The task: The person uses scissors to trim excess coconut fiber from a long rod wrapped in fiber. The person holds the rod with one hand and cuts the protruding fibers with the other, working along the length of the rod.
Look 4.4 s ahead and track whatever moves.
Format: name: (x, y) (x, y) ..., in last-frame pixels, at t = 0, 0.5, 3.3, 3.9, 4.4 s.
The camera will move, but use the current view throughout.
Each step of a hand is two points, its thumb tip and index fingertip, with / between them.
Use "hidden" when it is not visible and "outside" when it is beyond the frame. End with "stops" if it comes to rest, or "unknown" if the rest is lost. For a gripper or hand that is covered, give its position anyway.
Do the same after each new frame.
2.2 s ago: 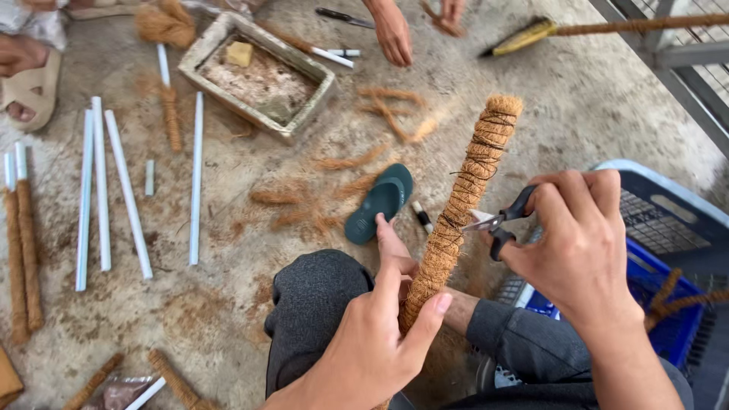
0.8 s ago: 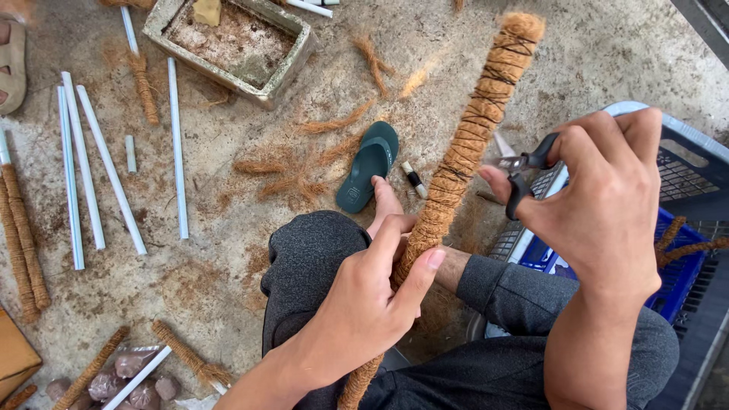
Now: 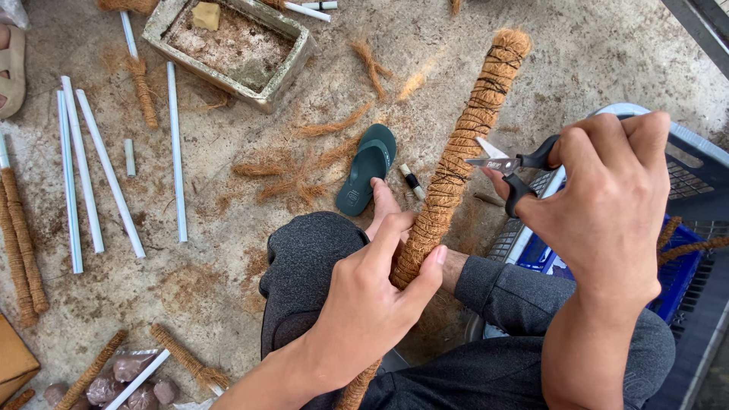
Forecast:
coconut fiber rod tied with black thread: (436, 216) (427, 213) (391, 271) (398, 192) (401, 194)
black-handled scissors: (511, 166) (535, 171) hidden (458, 193) (481, 188)
left hand: (437, 256)/(416, 219) (429, 255)/(411, 214) (410, 260)/(417, 210) (378, 237)/(399, 214) (395, 247)/(393, 203)
right hand: (511, 170)/(568, 177) (531, 175)/(578, 182) (441, 271)/(470, 249) (485, 195)/(500, 161) (474, 170)/(533, 182)

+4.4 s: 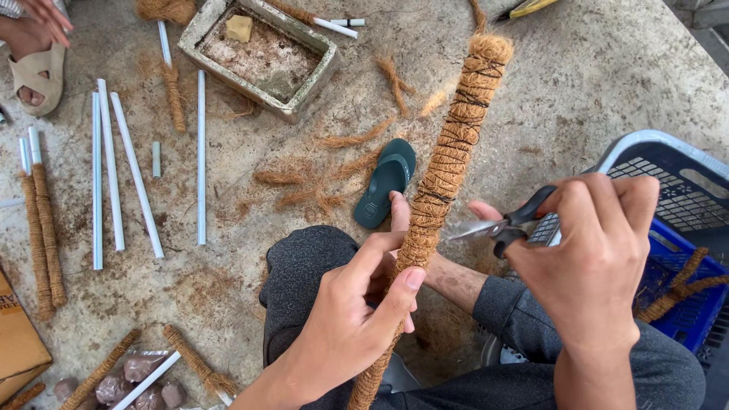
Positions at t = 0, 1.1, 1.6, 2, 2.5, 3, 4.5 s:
coconut fiber rod tied with black thread: (425, 228) (414, 230) (420, 230) (429, 231) (430, 231) (429, 231) (445, 239)
left hand: (419, 280)/(416, 236) (392, 259)/(417, 253) (402, 267)/(421, 260) (416, 280)/(424, 255) (414, 280)/(425, 259) (415, 279)/(424, 257) (433, 292)/(424, 262)
right hand: (494, 208)/(553, 224) (524, 231)/(546, 215) (515, 230)/(546, 222) (483, 215)/(542, 233) (490, 222)/(556, 233) (491, 211)/(545, 232) (525, 221)/(557, 228)

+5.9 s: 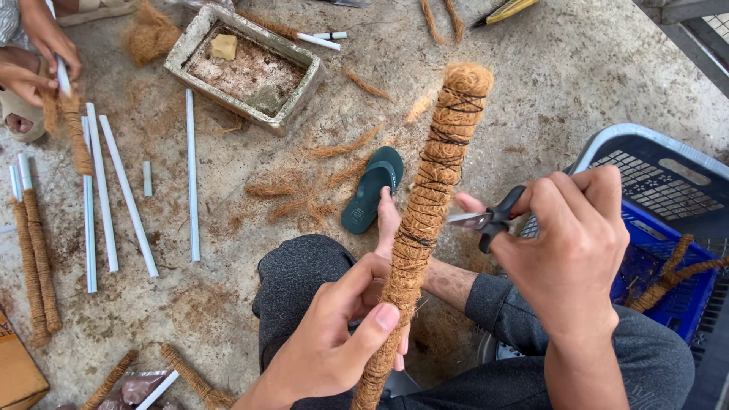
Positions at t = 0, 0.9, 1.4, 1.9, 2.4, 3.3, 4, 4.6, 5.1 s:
coconut fiber rod tied with black thread: (411, 251) (402, 248) (404, 249) (403, 247) (400, 245) (407, 249) (410, 252) (415, 252) (339, 231)
black-handled scissors: (490, 219) (463, 253) (457, 248) (448, 255) (451, 265) (498, 241) (483, 221) (475, 242) (471, 240)
left hand: (397, 305)/(409, 290) (400, 316)/(393, 277) (403, 320)/(396, 286) (405, 320)/(401, 284) (404, 313)/(399, 274) (394, 302)/(408, 260) (396, 306)/(415, 278) (406, 310)/(413, 271) (339, 258)/(357, 221)
right hand: (468, 200)/(531, 222) (428, 263)/(489, 266) (425, 261)/(482, 266) (424, 258)/(478, 278) (421, 298)/(464, 303) (454, 244)/(481, 231) (493, 210)/(527, 224) (443, 252)/(501, 250) (447, 246)/(491, 254)

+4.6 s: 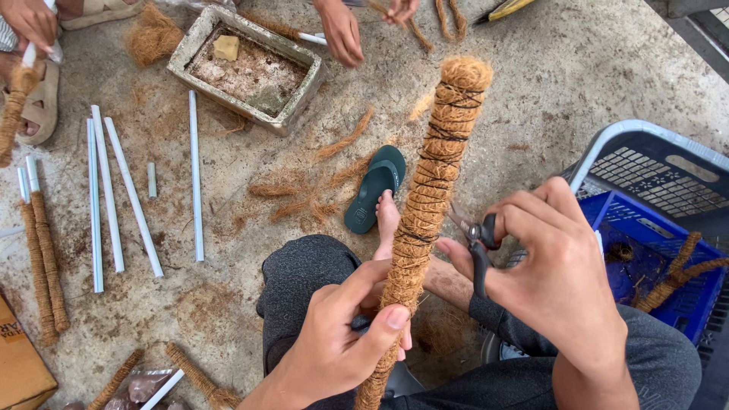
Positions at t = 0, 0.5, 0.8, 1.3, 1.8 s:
coconut fiber rod tied with black thread: (413, 248) (334, 229) (103, 87) (380, 231) (386, 220)
black-handled scissors: (474, 237) (471, 234) (464, 220) (478, 262) (454, 256)
left hand: (404, 306)/(412, 267) (334, 255)/(354, 219) outside (385, 263)/(401, 215) (380, 283)/(391, 247)
right hand: (442, 247)/(500, 244) (448, 241)/(493, 248) (456, 235)/(491, 244) (459, 260)/(502, 265) (452, 267)/(486, 267)

